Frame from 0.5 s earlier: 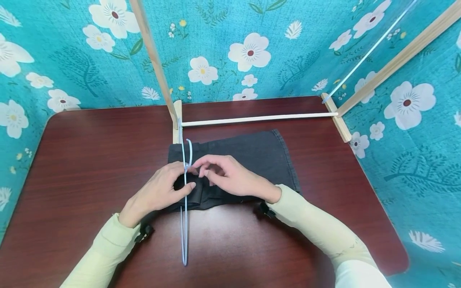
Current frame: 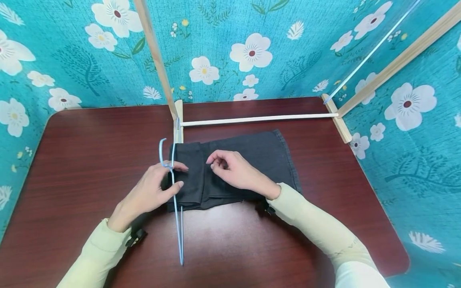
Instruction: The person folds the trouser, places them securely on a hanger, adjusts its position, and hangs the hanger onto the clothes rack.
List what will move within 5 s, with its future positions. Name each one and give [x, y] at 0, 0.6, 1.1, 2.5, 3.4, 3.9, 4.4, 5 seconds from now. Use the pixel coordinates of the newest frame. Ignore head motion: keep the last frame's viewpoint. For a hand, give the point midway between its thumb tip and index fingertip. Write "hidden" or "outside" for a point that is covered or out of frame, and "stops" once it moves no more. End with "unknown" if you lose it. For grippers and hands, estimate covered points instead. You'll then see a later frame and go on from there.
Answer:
dark grey folded trousers: [232, 170] [232, 170] [231, 169] [229, 168] [219, 162] [217, 160] [217, 159] [214, 158]
light blue wire hanger: [173, 171] [151, 169] [150, 171] [148, 172] [148, 171] [150, 170] stops
left hand: [187, 176] [156, 155] [155, 158] [154, 157] [154, 156] [155, 155] stops
right hand: [214, 165] [214, 166] [205, 163] [184, 154] [189, 137] [197, 133] stops

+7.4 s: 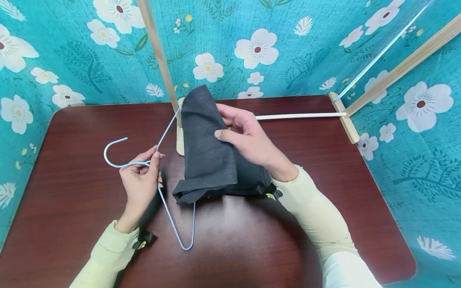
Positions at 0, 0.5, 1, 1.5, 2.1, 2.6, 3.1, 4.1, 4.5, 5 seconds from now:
dark grey folded trousers: [220, 152] [228, 151] [234, 154] [232, 161] [229, 164] stops
right hand: [212, 119] [250, 121] [270, 133] [271, 144] [269, 142] [247, 161] [244, 167] [205, 176] [217, 168] [241, 161]

